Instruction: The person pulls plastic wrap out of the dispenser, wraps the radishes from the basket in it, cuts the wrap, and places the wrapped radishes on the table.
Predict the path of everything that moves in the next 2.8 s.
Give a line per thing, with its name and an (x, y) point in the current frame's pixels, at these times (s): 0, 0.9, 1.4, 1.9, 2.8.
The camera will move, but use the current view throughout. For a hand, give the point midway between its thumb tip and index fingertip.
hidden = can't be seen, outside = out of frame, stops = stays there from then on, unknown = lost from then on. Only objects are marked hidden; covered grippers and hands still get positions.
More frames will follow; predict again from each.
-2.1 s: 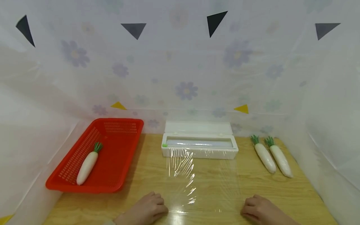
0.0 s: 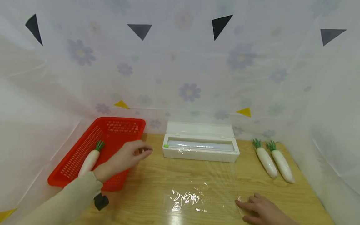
white radish with green leaves: (90, 162) (90, 162) (90, 162) (98, 155) (112, 143)
left hand: (153, 153) (103, 142) (99, 153) unknown

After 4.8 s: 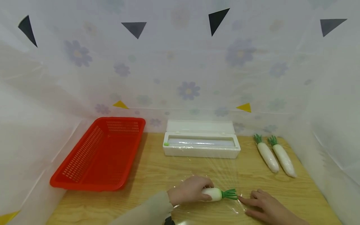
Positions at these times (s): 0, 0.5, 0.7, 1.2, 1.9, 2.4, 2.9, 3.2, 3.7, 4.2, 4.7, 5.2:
left hand: (214, 195) (213, 194) (212, 192) (209, 190) (209, 190) (207, 190) (191, 193) (177, 212) (177, 213) (175, 212) (177, 208) (176, 191)
right hand: (244, 206) (243, 205) (243, 205) (243, 205) (244, 204) (245, 202) (246, 212) (245, 220) (243, 216) (242, 212) (245, 202) (245, 194)

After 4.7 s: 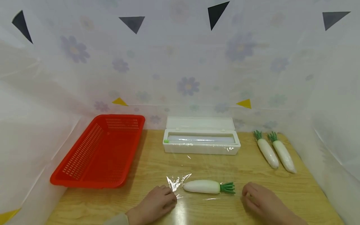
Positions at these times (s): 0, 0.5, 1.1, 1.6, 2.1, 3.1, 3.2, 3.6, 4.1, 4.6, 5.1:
white radish with green leaves: (206, 187) (206, 187) (206, 187) (206, 187) (207, 185) (207, 181) (207, 180) (207, 177) (206, 174) (206, 170) (205, 166)
clear plastic wrap sheet: (205, 178) (205, 175) (205, 174) (205, 175) (203, 175) (204, 172) (204, 171) (205, 169) (205, 166) (205, 164) (205, 161)
left hand: (177, 205) (177, 188) (176, 177) (174, 177) (199, 195) (199, 181) (199, 180) (199, 176) (199, 173) (198, 169) (196, 166)
right hand: (245, 198) (245, 191) (242, 183) (245, 179) (221, 203) (217, 183) (217, 182) (215, 178) (214, 172) (215, 168) (213, 167)

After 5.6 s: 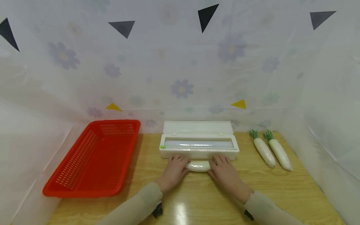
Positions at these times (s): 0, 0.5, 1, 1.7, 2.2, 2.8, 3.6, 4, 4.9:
small green slide cutter: (163, 147) (163, 147) (163, 147) (163, 147) (163, 147) (163, 147) (166, 146) (176, 146) (208, 146)
left hand: (192, 165) (193, 165) (193, 163) (170, 146) stops
right hand: (211, 167) (211, 165) (212, 164) (206, 154) (179, 149) (165, 147) (170, 147) (179, 146) (211, 146)

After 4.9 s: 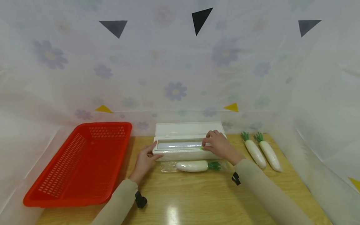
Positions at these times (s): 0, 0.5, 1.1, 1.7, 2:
small green slide cutter: (202, 148) (212, 148) (223, 147) (225, 147) (227, 147)
right hand: (205, 149) (215, 148) (225, 148) (227, 148) (230, 148)

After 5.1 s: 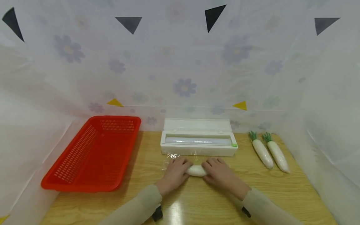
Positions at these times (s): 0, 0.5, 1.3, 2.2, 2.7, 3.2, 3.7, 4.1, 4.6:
white radish with green leaves: (198, 171) (199, 185) (197, 183) (197, 177) (196, 174) (196, 172) (196, 171) (196, 168) (196, 168)
clear plastic wrap sheet: (196, 165) (196, 177) (195, 179) (195, 176) (194, 174) (194, 172) (195, 171) (195, 168) (194, 168)
left hand: (193, 170) (192, 182) (190, 183) (188, 178) (188, 175) (186, 174) (185, 173) (186, 168) (185, 170)
right hand: (204, 172) (204, 184) (205, 183) (205, 179) (206, 175) (207, 173) (206, 171) (207, 170) (207, 166)

